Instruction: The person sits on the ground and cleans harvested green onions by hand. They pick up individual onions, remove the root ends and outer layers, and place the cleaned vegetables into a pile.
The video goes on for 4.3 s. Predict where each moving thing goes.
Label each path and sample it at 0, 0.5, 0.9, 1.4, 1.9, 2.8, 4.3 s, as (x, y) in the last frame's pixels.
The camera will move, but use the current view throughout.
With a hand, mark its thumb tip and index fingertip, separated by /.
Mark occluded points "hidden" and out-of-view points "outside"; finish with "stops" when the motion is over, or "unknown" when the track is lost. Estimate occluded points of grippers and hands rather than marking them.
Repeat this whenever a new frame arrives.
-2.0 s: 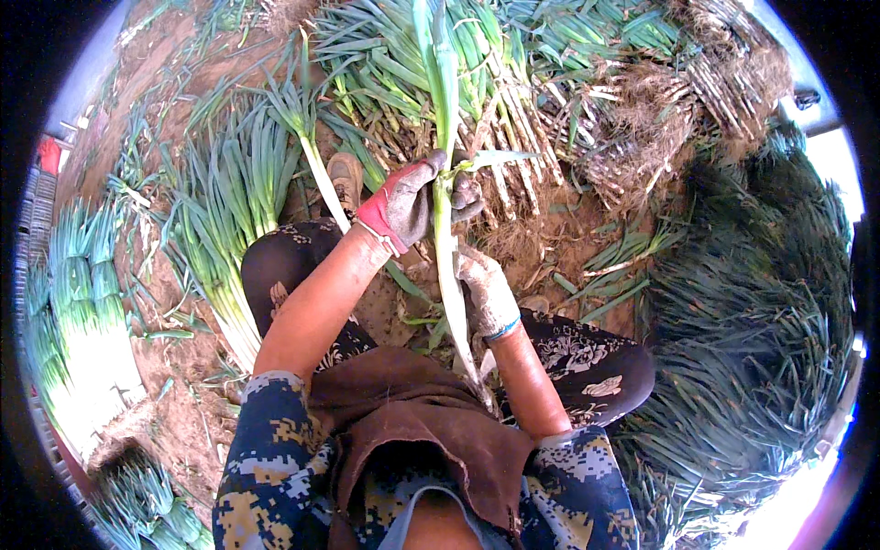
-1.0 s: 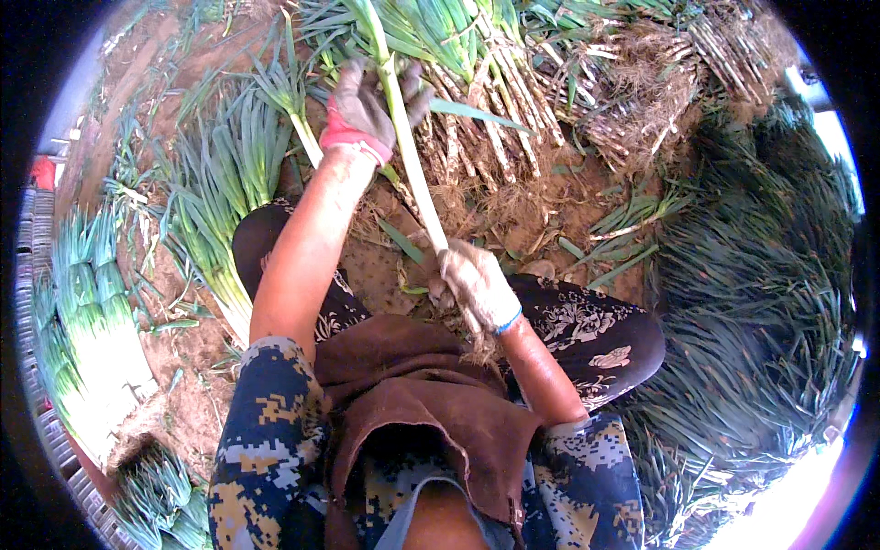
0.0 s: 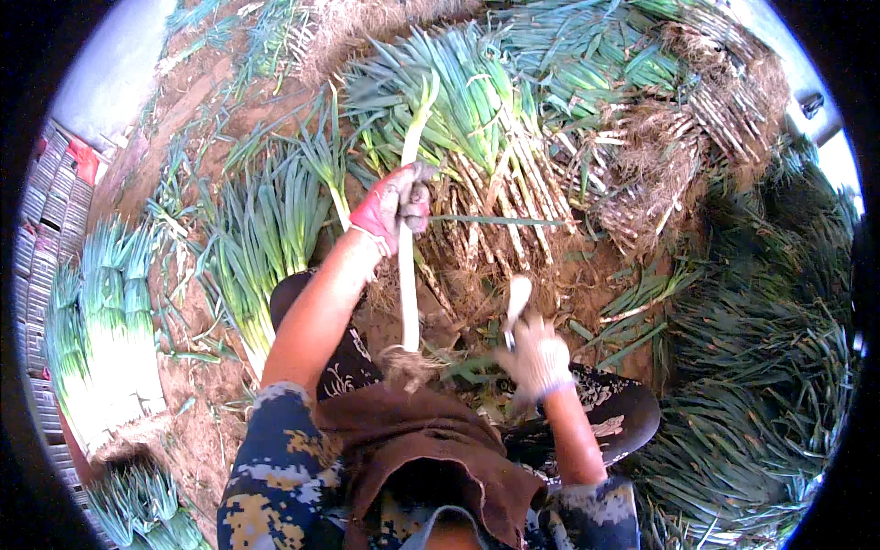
green onion: (406, 195) (321, 191) (344, 221) (360, 206) (380, 188) hidden (328, 195)
green onion: (417, 258) (395, 234) (396, 230) (397, 224) (382, 211) (458, 174) (458, 233)
left hand: (415, 162)/(432, 171) (325, 196)/(326, 205) (360, 198)/(364, 206) (412, 192)/(423, 208) (400, 229)/(396, 242) (465, 202)/(465, 216) (460, 186)/(471, 182)
right hand: (497, 350)/(513, 332) (431, 303)/(443, 298) (432, 293)/(445, 296) (447, 314)/(449, 312) (435, 328)/(440, 330) (453, 306)/(450, 306) (463, 230)/(460, 222)

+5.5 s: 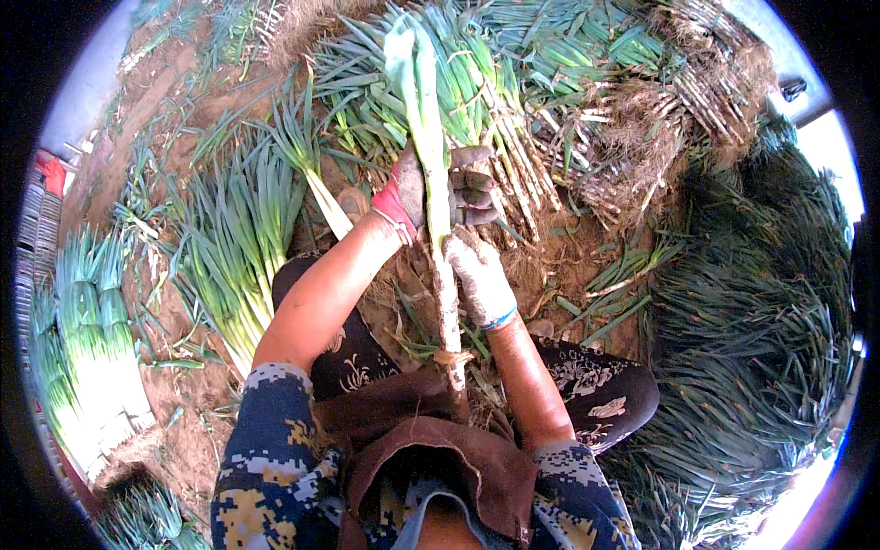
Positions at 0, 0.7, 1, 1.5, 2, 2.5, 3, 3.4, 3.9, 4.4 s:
green onion: (439, 206) (443, 199) (438, 205) (436, 207) (444, 213) (436, 208) (448, 199) (446, 198) (457, 214) (443, 207)
left hand: (427, 125)/(483, 152) (437, 142)/(452, 139) (433, 149)/(455, 150) (433, 150)/(449, 156) (449, 154)/(455, 156) (444, 163)/(448, 169) (449, 147)/(463, 153) (449, 145)/(463, 152) (455, 165)/(486, 168) (443, 155)/(457, 161)
right hand: (447, 245)/(441, 247) (442, 193)/(445, 168) (435, 196)/(448, 179) (484, 250)/(494, 252) (449, 217)/(466, 186) (574, 298)/(582, 287) (484, 280)/(479, 279) (462, 259)/(456, 252) (446, 343)/(442, 341) (461, 322)/(461, 302)

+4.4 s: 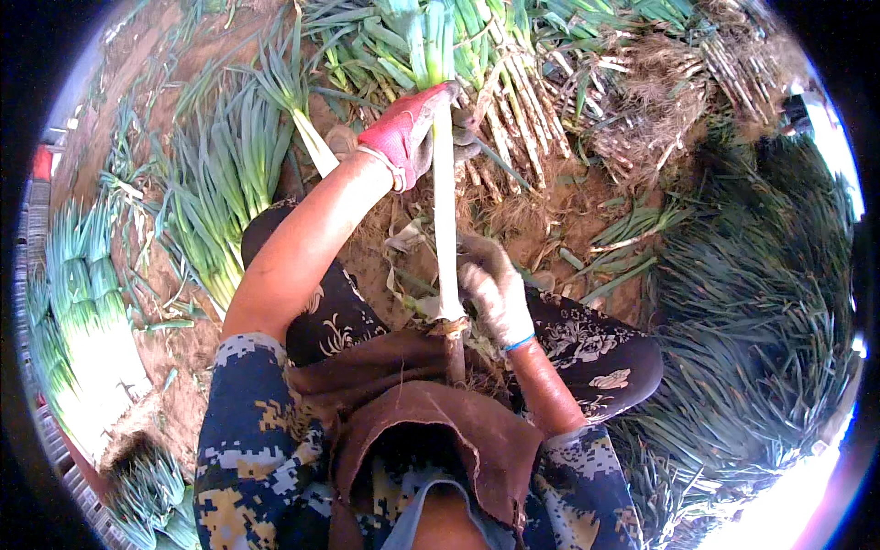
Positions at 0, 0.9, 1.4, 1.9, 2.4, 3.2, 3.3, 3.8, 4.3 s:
green onion: (443, 144) (435, 133) (393, 122) (378, 101) (402, 120) (342, 70) (326, 54) (288, 126) (288, 92)
left hand: (444, 86)/(460, 94) (436, 75)/(469, 102) (383, 45)/(430, 67) (356, 26)/(428, 36) (389, 68)/(436, 90) (316, 15)/(340, 27) (284, 3)/(305, 11) (270, 98)/(286, 104) (266, 49)/(288, 57)
right hand: (459, 275)/(459, 252) (452, 237)/(451, 235) (462, 303)/(464, 297) (462, 214)/(450, 187) (425, 198)/(420, 204) (495, 382)/(482, 369) (495, 356)/(486, 351) (443, 164)/(454, 147) (404, 275)/(401, 257)

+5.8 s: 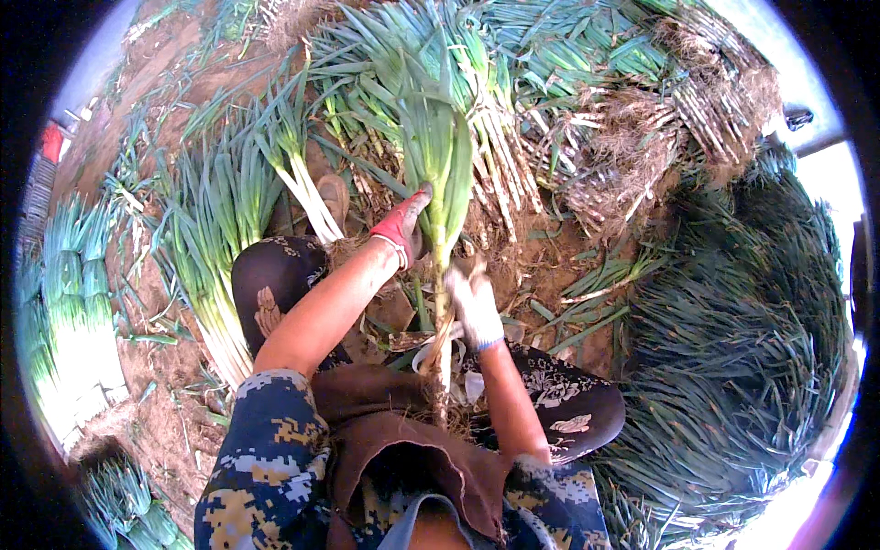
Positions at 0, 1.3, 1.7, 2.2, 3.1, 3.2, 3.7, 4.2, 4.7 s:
green onion: (440, 245) (437, 213) (429, 228) (423, 225) (415, 215) (412, 216) (419, 230) (421, 197) (361, 149)
left hand: (434, 184)/(450, 190) (415, 132)/(458, 162) (423, 164)/(444, 161) (427, 176)/(436, 182) (401, 140)/(450, 160) (399, 140)/(447, 158) (408, 146)/(454, 159) (412, 144)/(441, 161) (357, 69)/(392, 84)
right hand: (447, 280)/(449, 278) (447, 221)/(423, 223) (431, 230)/(433, 217) (427, 256)/(448, 248) (425, 300)/(422, 298) (425, 298)/(418, 299) (425, 355)/(425, 342) (435, 291)/(412, 306) (443, 400)/(436, 388)

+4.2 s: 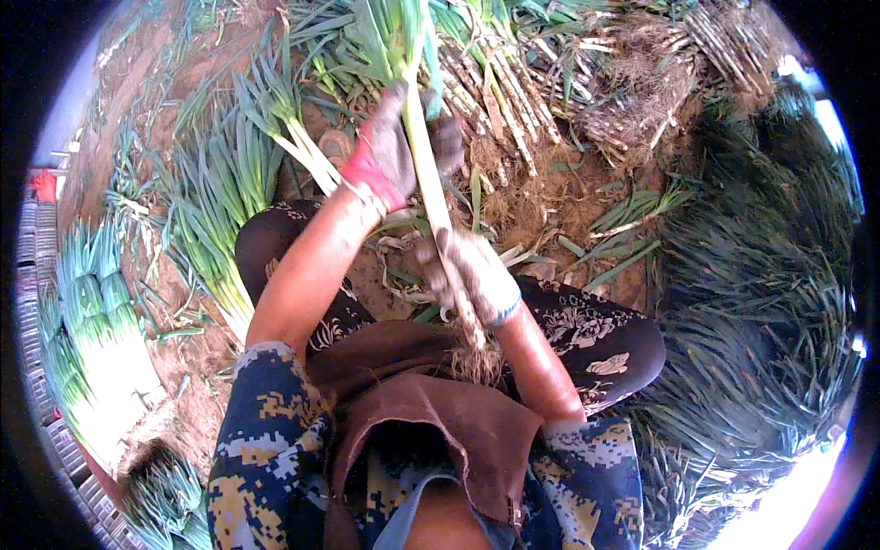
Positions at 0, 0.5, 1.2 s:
green onion: (418, 135) (346, 97) (265, 141)
left hand: (399, 81)/(436, 94) (325, 18)/(367, 25) (263, 127)/(265, 133)
right hand: (447, 237)/(424, 255) (468, 356)/(461, 343) (513, 160)/(534, 148)

